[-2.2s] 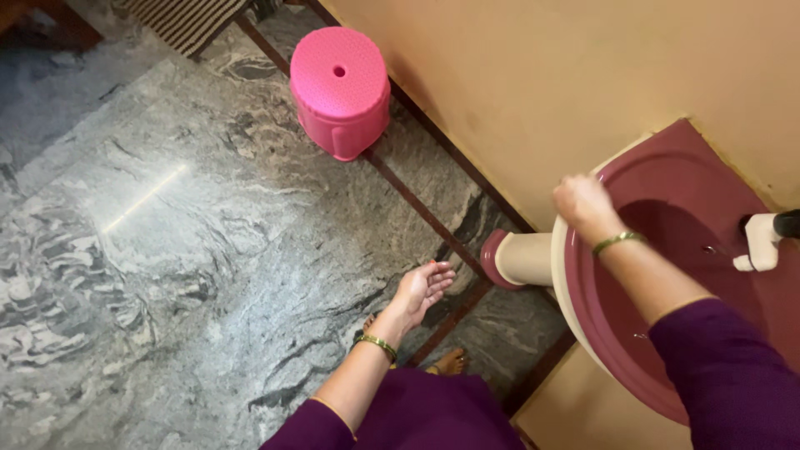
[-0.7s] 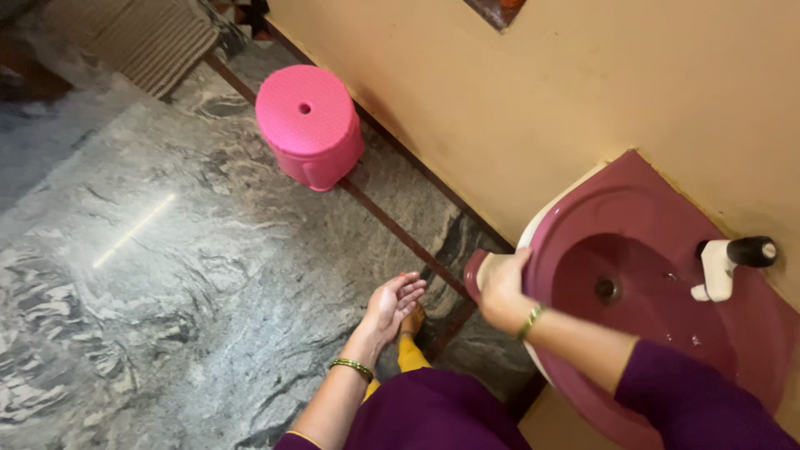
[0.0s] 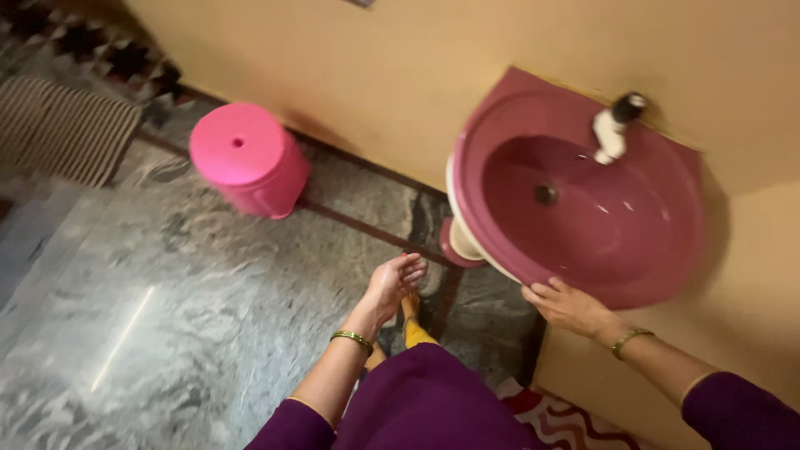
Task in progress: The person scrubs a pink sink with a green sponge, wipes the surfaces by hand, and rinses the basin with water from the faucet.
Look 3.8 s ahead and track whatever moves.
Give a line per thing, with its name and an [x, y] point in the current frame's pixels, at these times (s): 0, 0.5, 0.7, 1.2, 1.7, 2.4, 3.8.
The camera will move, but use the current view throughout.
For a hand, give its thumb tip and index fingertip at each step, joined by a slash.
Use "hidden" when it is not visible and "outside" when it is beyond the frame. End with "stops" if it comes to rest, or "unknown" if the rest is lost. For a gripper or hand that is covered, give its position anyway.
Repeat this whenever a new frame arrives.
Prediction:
green sponge: hidden hidden [585, 300] [664, 304] [665, 307] hidden [668, 313]
left hand: [405, 257]/[419, 257] [465, 265]/[467, 259] [492, 271]/[486, 239] [507, 291]/[499, 250] [521, 297]/[496, 251] [576, 318]/[538, 258] [574, 320]/[538, 259]
right hand: [557, 308]/[539, 297] [533, 292]/[531, 284] [580, 318]/[578, 302] [635, 317]/[654, 307] [605, 319]/[655, 304] [691, 247]/[673, 255] [680, 301]/[666, 285]

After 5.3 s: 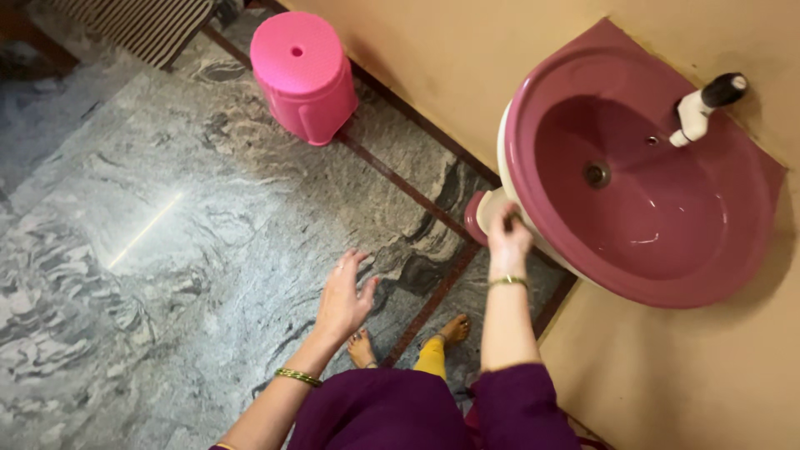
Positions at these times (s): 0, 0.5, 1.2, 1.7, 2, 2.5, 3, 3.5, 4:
green sponge: [510, 221] [547, 259] hidden hidden hidden [499, 127] [594, 258] [575, 256] [526, 121]
left hand: [375, 280]/[364, 255] [358, 285]/[347, 263] [344, 297]/[338, 278] [352, 287]/[345, 270] [359, 284]/[351, 267] [436, 246]/[428, 230] [484, 229]/[482, 213] [522, 215]/[518, 181] [506, 166]/[516, 129]
right hand: [526, 210]/[521, 202] [554, 255]/[548, 250] [484, 198]/[487, 193] [503, 244]/[494, 205] [484, 162]/[489, 141] [506, 157]/[490, 139] [582, 281]/[599, 246] [581, 276]/[573, 255] [538, 146]/[526, 120]

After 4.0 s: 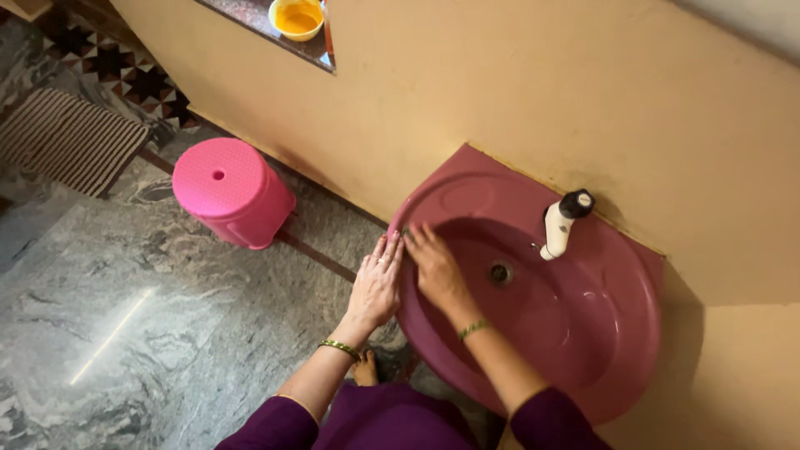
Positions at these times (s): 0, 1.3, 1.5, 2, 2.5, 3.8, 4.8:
green sponge: [408, 233] [475, 146] [452, 150] [499, 193] hidden hidden [444, 183]
left hand: [395, 277]/[399, 240] [407, 258]/[406, 222] [408, 257]/[406, 221] [407, 256]/[404, 219] [402, 258]/[400, 221] [396, 250]/[396, 223] [356, 307]/[359, 297]
right hand: [424, 255]/[407, 232] [456, 165]/[469, 146] [440, 173]/[436, 158] [483, 217]/[510, 199] [529, 258]/[537, 249] [485, 380]/[488, 381] [426, 214]/[440, 184]

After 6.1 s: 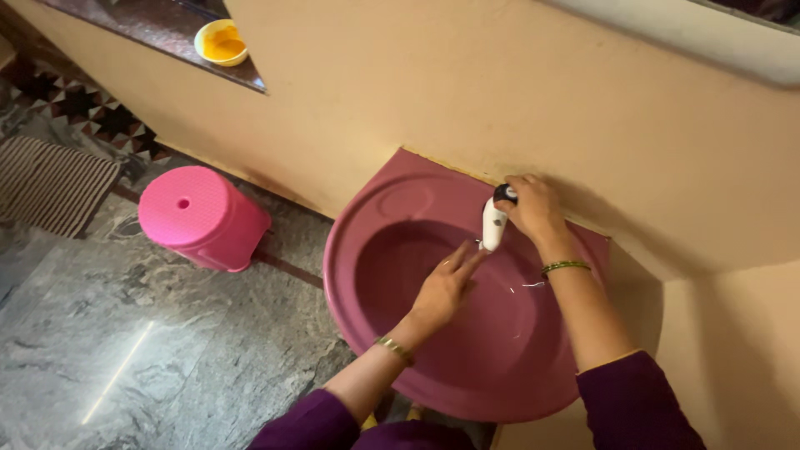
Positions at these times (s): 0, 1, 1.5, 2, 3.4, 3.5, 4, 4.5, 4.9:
left hand: [469, 286]/[482, 252] [433, 291]/[442, 281] [460, 272]/[468, 273] [462, 290]/[472, 283] [518, 206]/[511, 183] [518, 205]/[511, 178] [428, 302]/[427, 292] [424, 313]/[422, 303] [426, 317]/[425, 309]
right hand: [498, 201]/[508, 177] [459, 252]/[456, 256] [437, 278]/[438, 270] [461, 268]/[456, 270] [481, 241]/[492, 240] [483, 246]/[495, 240] [517, 256]/[553, 230] [538, 281]/[609, 267] [536, 270]/[599, 241]

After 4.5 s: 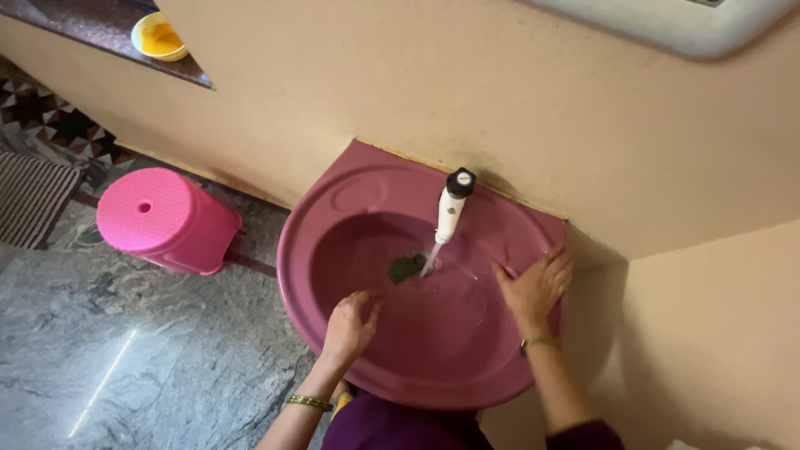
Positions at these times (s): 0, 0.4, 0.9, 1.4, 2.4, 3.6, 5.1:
left hand: [379, 304]/[377, 295] [381, 308]/[381, 301] [361, 308]/[362, 296] [326, 296]/[337, 280] [269, 241]/[280, 225] [354, 268]/[374, 244] [287, 229]/[302, 220]
right hand: [496, 266]/[563, 249] [492, 256]/[552, 223] [413, 260]/[417, 252] [424, 222]/[419, 223] [305, 229]/[298, 205] [388, 215]/[399, 216] [308, 249]/[312, 215]

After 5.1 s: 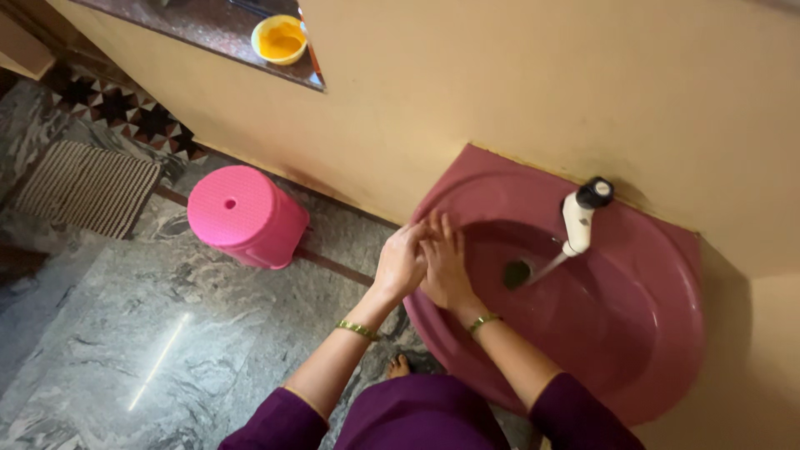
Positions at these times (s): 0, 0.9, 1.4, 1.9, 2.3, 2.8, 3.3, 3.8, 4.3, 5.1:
left hand: [419, 243]/[435, 233] [453, 317]/[421, 275] [484, 354]/[462, 333] [474, 346]/[469, 340] [500, 299]/[482, 307] [487, 326]/[483, 327] [493, 343]/[492, 334] [492, 339]/[489, 336] [494, 339]/[492, 335] [489, 343]/[490, 337]
right hand: [418, 259]/[424, 224] [542, 245]/[536, 243] [553, 254]/[542, 251] [582, 328]/[582, 332] [487, 341]/[501, 325] [609, 361]/[606, 345] [543, 379]/[565, 340] [590, 283]/[629, 247] [587, 276]/[623, 238] [529, 247]/[528, 247]

